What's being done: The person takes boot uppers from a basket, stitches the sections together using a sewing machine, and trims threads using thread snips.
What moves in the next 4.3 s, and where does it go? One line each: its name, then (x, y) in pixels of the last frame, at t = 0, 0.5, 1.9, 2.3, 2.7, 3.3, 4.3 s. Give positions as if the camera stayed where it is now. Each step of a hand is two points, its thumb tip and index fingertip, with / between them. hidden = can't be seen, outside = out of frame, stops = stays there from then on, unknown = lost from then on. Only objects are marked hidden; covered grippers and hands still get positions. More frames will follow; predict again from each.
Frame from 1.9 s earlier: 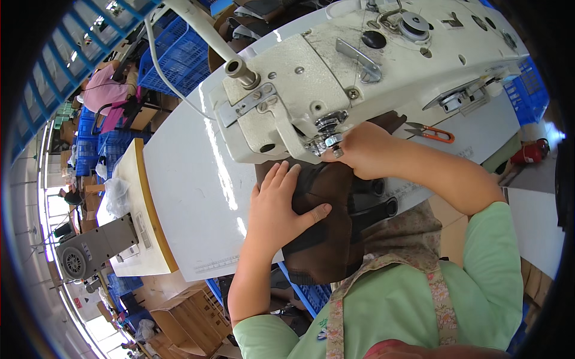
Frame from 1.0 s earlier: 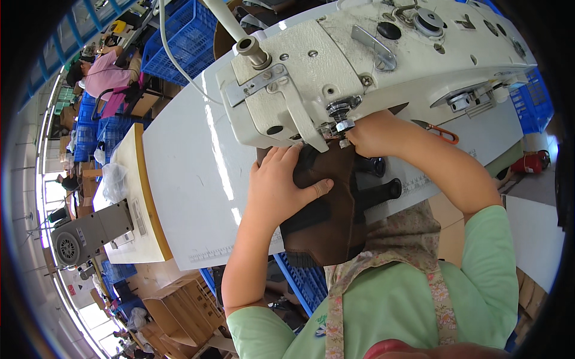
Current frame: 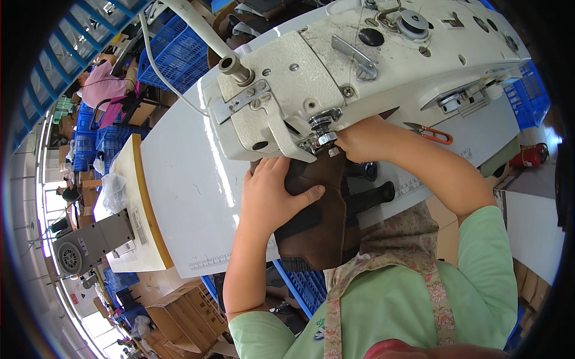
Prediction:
brown and black boot upper: (319, 206) (318, 207) (311, 237) (269, 258) (153, 180) hidden hidden
left hand: (320, 190)/(291, 171) (321, 191)/(292, 164) (276, 237)/(268, 216) (227, 273)/(222, 250) (124, 194)/(126, 182) (219, 117)/(219, 113) (263, 274)/(269, 276)
right hand: (334, 142)/(332, 135) (337, 145)/(336, 138) (347, 222)/(327, 204) (376, 221)/(361, 190) (380, 196)/(374, 177) (381, 197)/(377, 185) (339, 237)/(325, 228)

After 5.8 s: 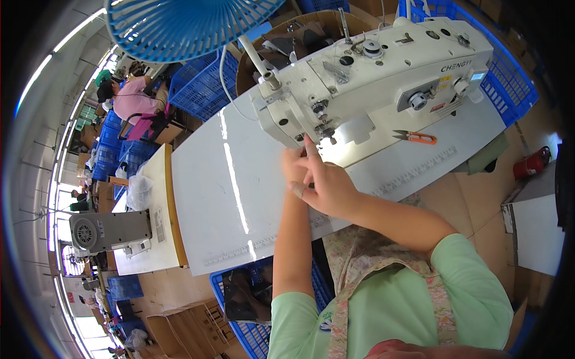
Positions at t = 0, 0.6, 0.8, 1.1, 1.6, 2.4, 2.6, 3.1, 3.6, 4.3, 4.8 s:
brown and black boot upper: (243, 298) (243, 298) (243, 298) (243, 298) (243, 298) (246, 301) (257, 296) (236, 328) (237, 284) (255, 247) (319, 275)
left hand: (313, 149)/(311, 156) (310, 149)/(310, 150) (309, 156)/(309, 156) (318, 168)/(316, 167) (298, 146)/(296, 142) (266, 308)/(267, 312) (262, 305)/(264, 306) (243, 344)/(244, 342) (246, 310)/(248, 310) (290, 261)/(286, 278) (267, 328)/(266, 307)
right hand: (294, 190)/(304, 145) (293, 169)/(297, 133) (314, 168)/(310, 156) (332, 164)/(320, 152) (328, 169)/(321, 153) (331, 215)/(322, 211) (331, 216)/(323, 211) (310, 263)/(282, 258) (298, 289)/(252, 261) (288, 220)/(266, 204) (321, 255)/(293, 237)

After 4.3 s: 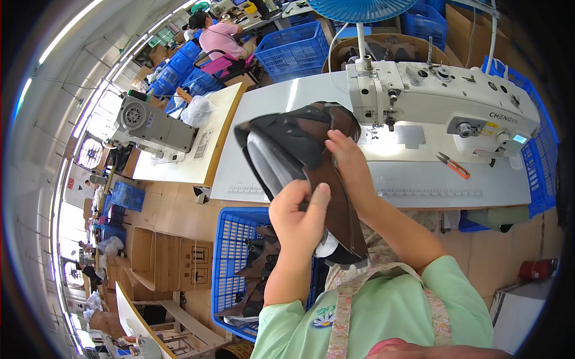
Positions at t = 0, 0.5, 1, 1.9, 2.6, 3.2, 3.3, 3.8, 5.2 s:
brown and black boot upper: (305, 162) (352, 195) (423, 205) (379, 210) (379, 194) (375, 189) (375, 187) (369, 178) (367, 183)
blue and white fan: (361, 7) (361, 7) (361, 7) (361, 7) (361, 7) (361, 7) (361, 7) (361, 7) outside
left hand: (325, 187)/(313, 203) (295, 205)/(297, 199) (376, 208)/(389, 214) (334, 213)/(339, 212) (338, 202)/(334, 188) (337, 178)/(334, 171) (338, 178)/(332, 171) (339, 164)/(330, 154) (341, 165)/(335, 157)
right hand: (332, 167)/(324, 144) (351, 195)/(337, 169) (389, 225)/(376, 193) (387, 243)/(373, 222) (395, 221)/(393, 206) (393, 181)/(376, 160) (393, 187)/(378, 168) (394, 178)/(380, 162) outside

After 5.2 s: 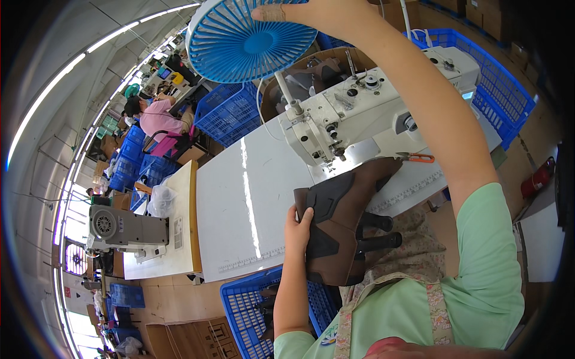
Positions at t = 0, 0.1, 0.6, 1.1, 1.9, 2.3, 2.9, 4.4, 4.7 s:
brown and black boot upper: (341, 220) (343, 220) (337, 225) (338, 228) (336, 228) stops
blue and white fan: (253, 38) (255, 38) (197, 63) stops
left hand: (311, 208)/(303, 203) (313, 208)/(305, 202) (311, 207)/(303, 201) (313, 212)/(301, 206) (346, 214)/(334, 185) (349, 218)/(337, 196) (347, 220)/(335, 199) (345, 220)/(332, 196) (343, 214)/(330, 188)
right hand: (257, 21)/outside (267, 17)/outside (368, 196)/(341, 184) (367, 202)/(343, 193) (362, 194)/(353, 192) (364, 198)/(354, 192) (364, 200)/(355, 194) (350, 178)/(356, 172) (343, 173)/(342, 157)

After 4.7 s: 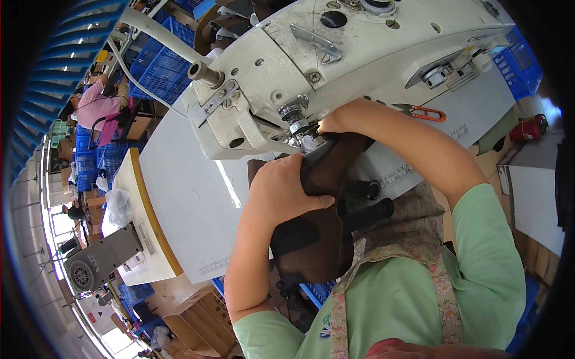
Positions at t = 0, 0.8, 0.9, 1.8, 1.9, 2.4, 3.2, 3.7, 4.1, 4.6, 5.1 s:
brown and black boot upper: (314, 215) (316, 209) (316, 210) (317, 208) (317, 209) (317, 210) (317, 209) stops
left hand: (325, 203)/(300, 163) (330, 193)/(293, 147) (329, 193)/(293, 146) (330, 190)/(296, 148) (329, 190)/(295, 148) (330, 191)/(294, 148) (329, 191)/(294, 145) (328, 190)/(295, 151) (326, 186)/(295, 162) (276, 137)/(270, 125) (293, 143)/(281, 122)

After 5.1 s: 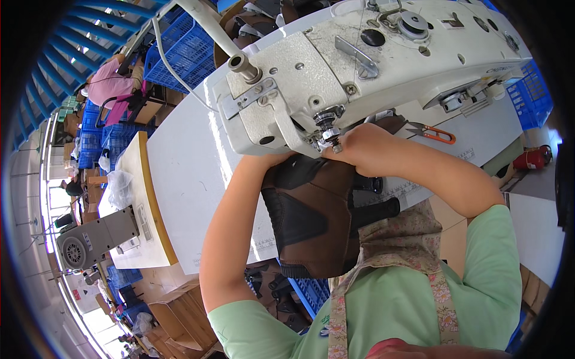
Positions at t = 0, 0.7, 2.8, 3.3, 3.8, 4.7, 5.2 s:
brown and black boot upper: (319, 211) (319, 212) (324, 204) (325, 203) (324, 193) (311, 239) (217, 279)
right hand: (354, 159)/(331, 157) (356, 156)/(347, 156) (355, 140)/(337, 138) (350, 140)/(336, 137) (358, 141)/(346, 140) (346, 223)/(324, 211) (343, 213)/(323, 196)

